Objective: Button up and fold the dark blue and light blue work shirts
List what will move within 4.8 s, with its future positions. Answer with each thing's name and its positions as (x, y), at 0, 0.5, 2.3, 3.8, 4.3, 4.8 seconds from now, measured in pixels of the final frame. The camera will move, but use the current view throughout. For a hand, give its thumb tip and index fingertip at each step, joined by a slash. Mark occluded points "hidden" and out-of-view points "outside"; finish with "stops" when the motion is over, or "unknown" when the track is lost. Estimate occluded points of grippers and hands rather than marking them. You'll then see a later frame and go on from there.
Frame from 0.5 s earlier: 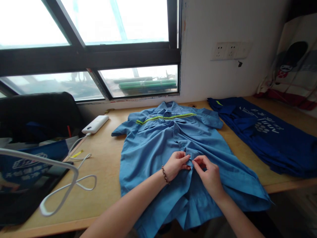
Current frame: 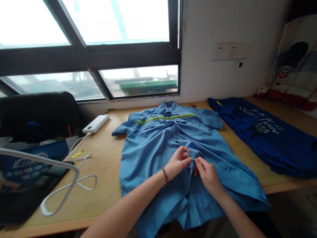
light blue work shirt: (177, 151) (178, 154) (183, 161) (178, 150) stops
left hand: (195, 158)/(189, 153) (196, 165)/(192, 159) (134, 216)/(140, 195) (106, 115)/(104, 117) (127, 119)/(130, 124) (117, 119)/(106, 115)
right hand: (196, 160)/(196, 170) (197, 161)/(198, 173) (225, 151)/(220, 141) (189, 120)/(192, 117) stops

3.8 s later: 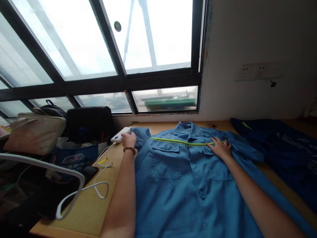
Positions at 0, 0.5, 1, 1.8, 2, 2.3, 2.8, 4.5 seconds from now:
left hand: (131, 131)/(129, 132) (147, 135)/(149, 140) (139, 134)/(132, 129) (164, 140)/(160, 136) stops

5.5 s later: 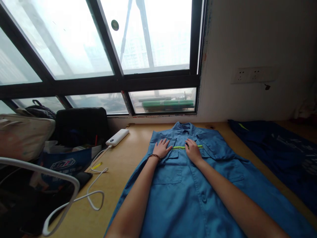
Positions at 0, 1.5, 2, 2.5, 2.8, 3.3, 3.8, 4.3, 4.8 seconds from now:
light blue work shirt: (193, 178) hidden (193, 164) (196, 185) (199, 192) (200, 199) (200, 206) (197, 200) (199, 202)

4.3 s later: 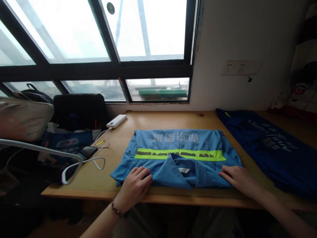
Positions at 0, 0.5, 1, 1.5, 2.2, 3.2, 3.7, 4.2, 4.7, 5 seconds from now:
left hand: (151, 180)/(153, 179) (180, 169)/(172, 171) (168, 161)/(166, 161) (168, 161)/(167, 161) (171, 157)/(168, 156) (168, 161)/(172, 154) (170, 158)/(167, 164) (173, 163)/(175, 157) (180, 189)/(180, 158) (179, 195)/(179, 176)
right hand: (221, 172)/(225, 177) (180, 189)/(179, 186) (181, 191)/(173, 182) (196, 166)/(194, 159) (198, 154)/(198, 153) (190, 176)/(186, 170) (176, 181)/(175, 179) (181, 174)/(179, 169) (184, 181)/(186, 157) (186, 188)/(186, 159)

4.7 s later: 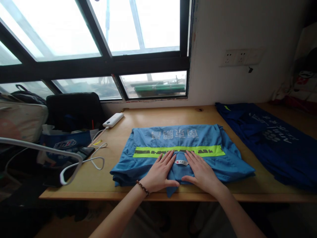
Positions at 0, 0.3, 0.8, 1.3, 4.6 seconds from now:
light blue work shirt: (179, 153) (179, 153) (178, 154) (179, 154) (182, 162)
left hand: (178, 187)/(178, 156) (177, 194)/(177, 174) (169, 175)/(173, 170) (182, 179)/(180, 159) (158, 167)/(157, 157)
right hand: (183, 178)/(185, 154) (185, 185)/(185, 156) (185, 184)/(184, 157) (185, 185)/(184, 158) (183, 118)/(184, 118)

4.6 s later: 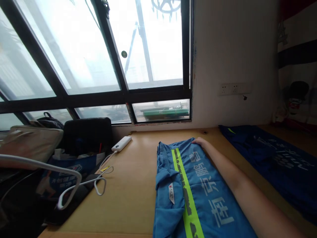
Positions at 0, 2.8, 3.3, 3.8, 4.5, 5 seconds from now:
light blue work shirt: (194, 192) (295, 160) (302, 163) (277, 155) stops
left hand: (174, 198)/(171, 186) (296, 187)/(291, 185) outside/(316, 196) (218, 168)/(218, 166) (195, 162)/(196, 156) (192, 162)/(196, 163)

